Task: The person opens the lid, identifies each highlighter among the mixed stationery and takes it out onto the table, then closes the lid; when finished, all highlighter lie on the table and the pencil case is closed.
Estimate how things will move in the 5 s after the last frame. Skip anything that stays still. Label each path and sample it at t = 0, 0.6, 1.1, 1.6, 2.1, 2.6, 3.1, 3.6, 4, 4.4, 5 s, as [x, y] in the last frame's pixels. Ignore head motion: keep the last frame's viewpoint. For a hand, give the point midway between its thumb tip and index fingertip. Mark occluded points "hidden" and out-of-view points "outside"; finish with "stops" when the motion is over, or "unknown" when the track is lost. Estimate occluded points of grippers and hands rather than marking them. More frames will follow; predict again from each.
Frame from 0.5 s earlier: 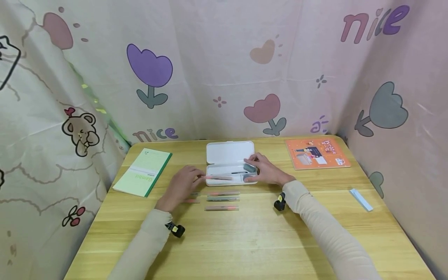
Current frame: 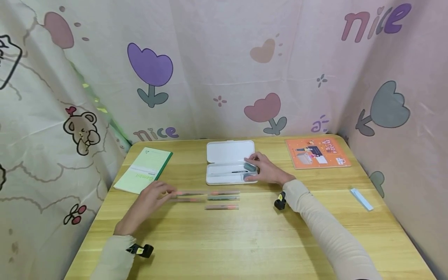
orange highlighter: [188, 194] [185, 210] stops
left hand: [170, 196] [164, 212] [165, 212] [165, 212] [164, 211] [166, 190] [197, 172] [209, 172] unknown

